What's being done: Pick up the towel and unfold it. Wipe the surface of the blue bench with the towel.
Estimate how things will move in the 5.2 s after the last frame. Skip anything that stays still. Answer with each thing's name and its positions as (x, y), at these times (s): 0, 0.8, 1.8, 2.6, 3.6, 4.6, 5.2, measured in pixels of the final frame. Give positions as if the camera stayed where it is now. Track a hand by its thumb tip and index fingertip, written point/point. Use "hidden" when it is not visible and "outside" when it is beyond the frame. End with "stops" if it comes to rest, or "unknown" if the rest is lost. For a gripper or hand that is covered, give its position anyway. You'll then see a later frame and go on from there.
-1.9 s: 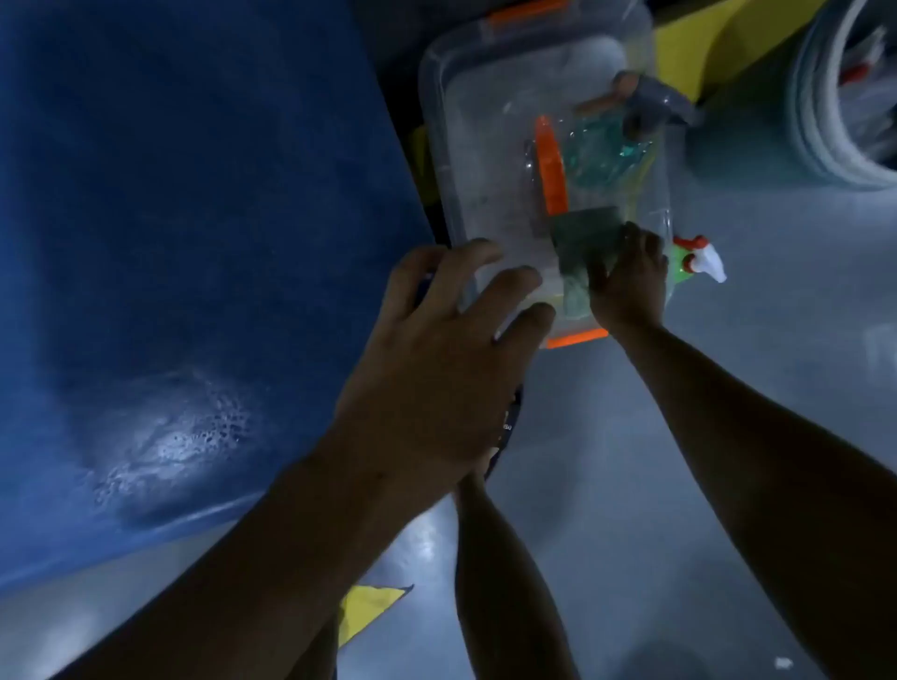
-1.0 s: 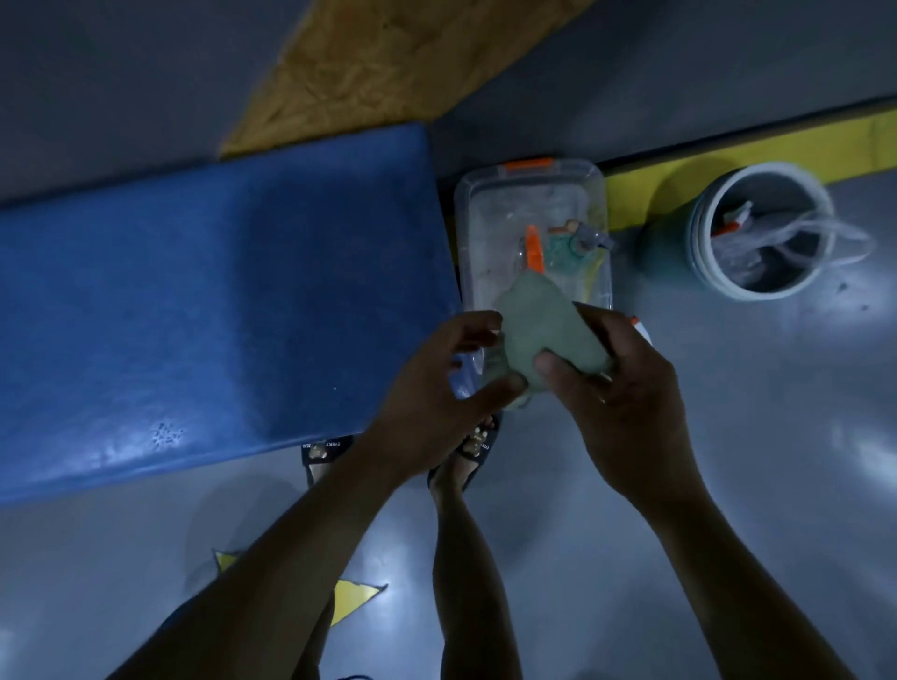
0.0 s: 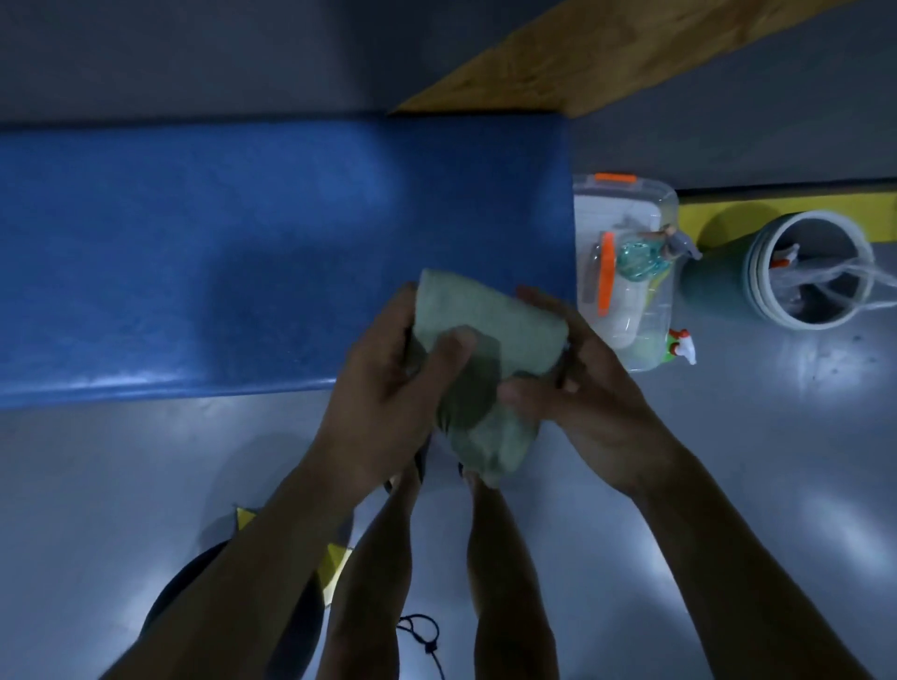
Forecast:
light green towel: (488, 362) (489, 385) (509, 433) (581, 310) (407, 319) (571, 249) (584, 228)
left hand: (465, 329)/(468, 321) (405, 382)/(419, 364) (509, 439)/(515, 425) (364, 346)/(344, 291) (358, 343)/(345, 289) (361, 338)/(344, 288) (361, 336)/(348, 284)
right hand: (498, 398)/(510, 316) (532, 390)/(554, 320) (531, 422)/(504, 414) (580, 320)/(591, 310) (412, 347)/(409, 305) (571, 277)/(594, 237) (582, 255)/(601, 217)

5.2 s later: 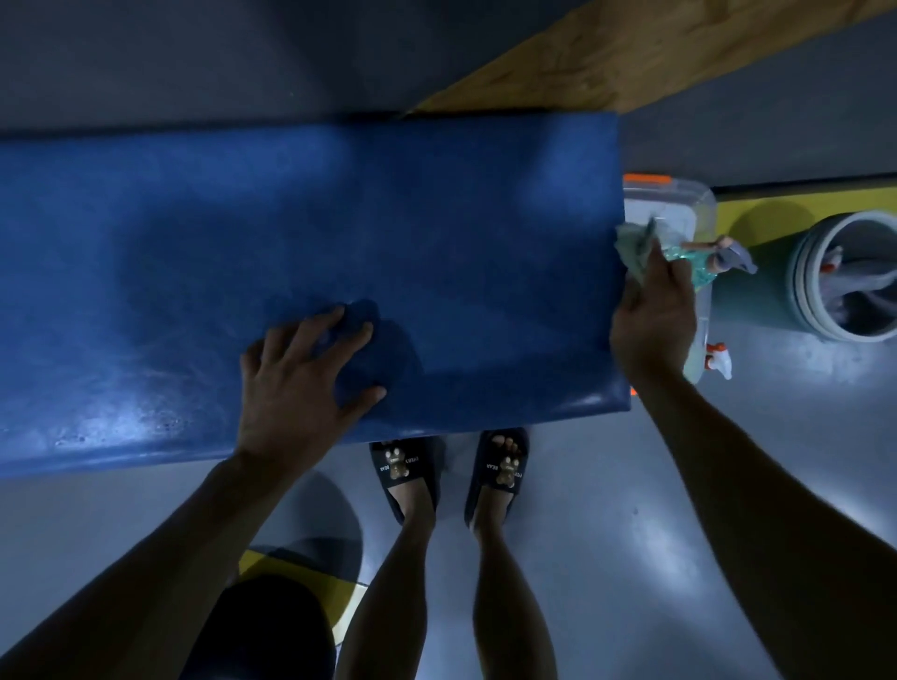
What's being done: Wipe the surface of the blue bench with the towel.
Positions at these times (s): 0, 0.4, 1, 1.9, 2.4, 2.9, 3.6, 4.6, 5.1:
light green towel: (638, 248) (398, 300) (394, 253) (622, 144) (502, 132) (418, 153) (457, 128) (130, 178) (185, 214)
left hand: (378, 390)/(359, 324) (361, 372)/(349, 272) (361, 370)/(348, 272) (360, 369)/(343, 269) (361, 369)/(345, 269) (360, 371)/(344, 270) (258, 363)/(240, 254) (217, 358)/(198, 262) (217, 362)/(202, 271)
right hand: (636, 281)/(658, 235) (419, 336)/(387, 288) (428, 289)/(388, 237) (627, 182)/(637, 173) (550, 155)/(511, 112) (464, 176)/(420, 135) (489, 150)/(473, 112) (182, 219)/(139, 161) (211, 265)/(194, 203)

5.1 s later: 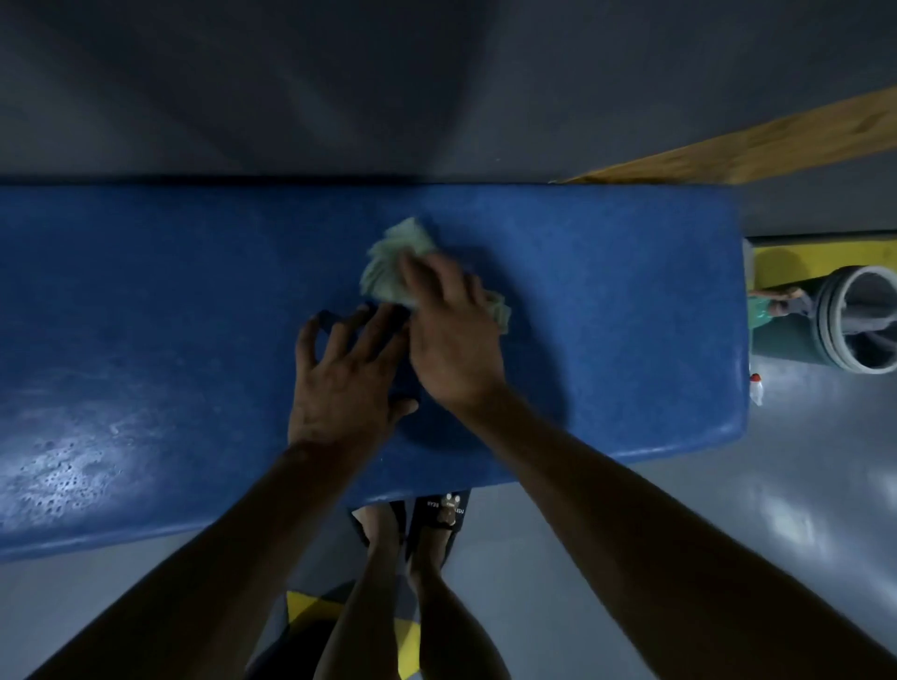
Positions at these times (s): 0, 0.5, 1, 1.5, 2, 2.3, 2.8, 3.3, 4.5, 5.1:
light green towel: (404, 266) (471, 300) (563, 321) (622, 340) (642, 374) (404, 452) (528, 426) (513, 413) (467, 327) (457, 276)
left hand: (411, 405)/(404, 318) (413, 404)/(410, 313) (367, 434)/(368, 345) (334, 487)/(330, 396) (334, 481)/(335, 393) (334, 480)/(329, 395) (205, 488)/(214, 422) (134, 463)/(139, 390) (148, 451)/(141, 381) (149, 449)/(143, 380)
right hand: (423, 314)/(411, 256) (484, 338)/(485, 287) (563, 366)/(567, 321) (622, 383)/(622, 341) (663, 421)/(658, 368) (418, 498)/(409, 441) (503, 474)/(531, 420) (503, 470)/(525, 410) (458, 379)/(480, 321) (430, 322)/(465, 276)

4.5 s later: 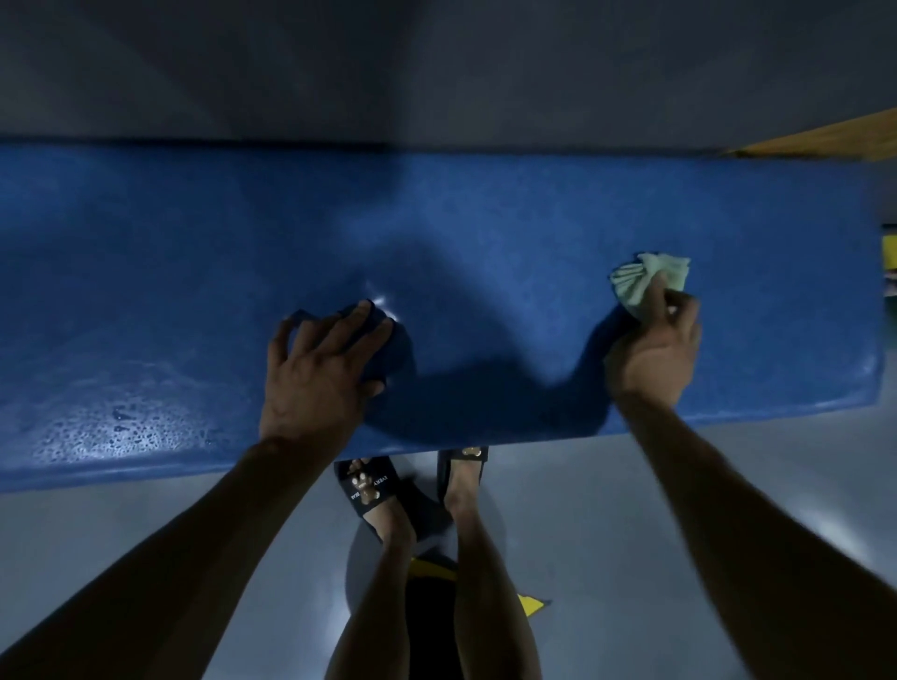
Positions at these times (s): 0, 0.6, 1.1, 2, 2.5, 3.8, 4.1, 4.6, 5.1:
light green towel: (649, 282) (651, 233) (636, 179) (398, 172) (534, 160) (340, 169) (371, 200) (262, 295) (267, 325)
left hand: (373, 381)/(377, 317) (374, 379)/(378, 317) (372, 383)/(376, 317) (375, 389)/(377, 321) (373, 389)/(376, 320) (180, 367)/(200, 284) (183, 363)/(199, 284) stops
right hand: (637, 329)/(661, 277) (628, 273)/(649, 236) (641, 232)/(649, 177) (434, 219)/(407, 163) (551, 208)/(543, 162) (343, 231)/(349, 180) (411, 258)/(386, 197) (318, 341)/(272, 281) (311, 380)/(270, 323)

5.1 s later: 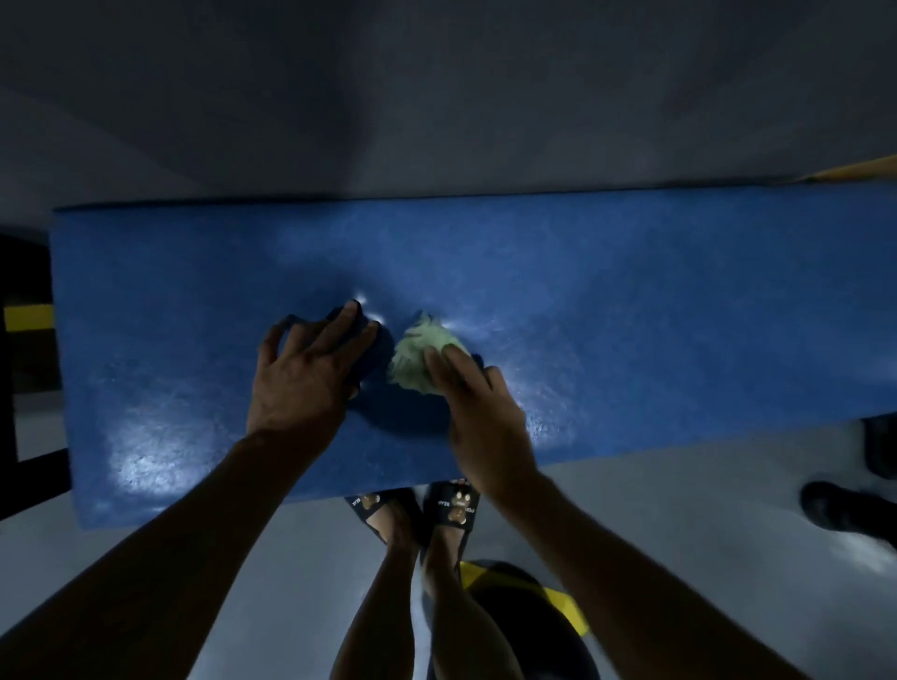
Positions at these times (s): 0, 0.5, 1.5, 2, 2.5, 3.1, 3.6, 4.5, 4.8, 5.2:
light green towel: (425, 356) (433, 400) (592, 395) (555, 412) (412, 427) (427, 411) (328, 427) (463, 353) (260, 393) (488, 343)
left hand: (350, 390)/(367, 323) (350, 387)/(372, 321) (250, 468)/(272, 409) (197, 478)/(215, 417) (165, 480)/(184, 424) (179, 476)/(191, 412) (189, 472)/(197, 401) (191, 469)/(199, 402) (189, 474)/(199, 408) (190, 466)/(197, 399)
right hand: (465, 404)/(429, 354) (466, 450)/(435, 395) (580, 446)/(593, 393) (550, 477)/(560, 409) (436, 484)/(418, 426) (442, 460)/(439, 404) (363, 457)/(338, 399) (453, 389)/(476, 347) (294, 426)/(274, 362) (464, 376)/(508, 365)

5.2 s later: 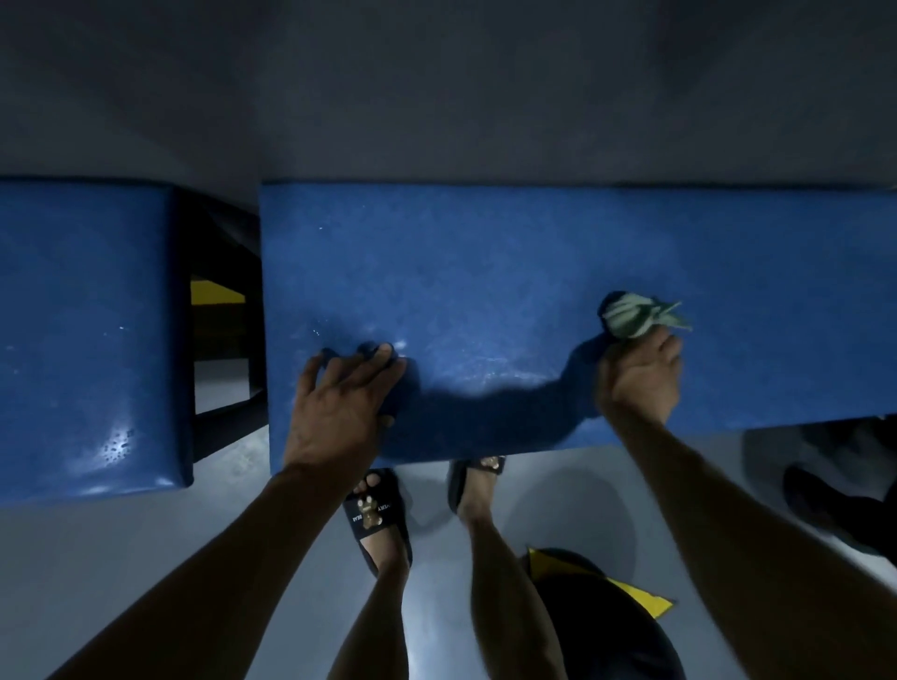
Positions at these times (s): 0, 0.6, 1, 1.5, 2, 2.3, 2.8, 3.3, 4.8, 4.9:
light green towel: (642, 317) (646, 292) (557, 288) (632, 249) (582, 212) (457, 187) (525, 190) (591, 196) (319, 185) (297, 184)
left hand: (390, 413)/(398, 353) (385, 424)/(395, 356) (385, 420)/(395, 355) (365, 392)/(373, 316) (361, 398)/(372, 319) (363, 396)/(375, 320) (364, 398)/(373, 320) (364, 399)/(372, 319) (253, 346)/(279, 298) (251, 342)/(279, 297)
right hand: (621, 346)/(656, 338) (655, 301)/(691, 273) (557, 316)/(554, 303) (613, 277)/(634, 273) (588, 238)/(599, 235) (463, 222)/(460, 193) (527, 235)/(526, 201) (599, 216)/(604, 200) (313, 222)/(318, 197) (304, 227)/(305, 199)

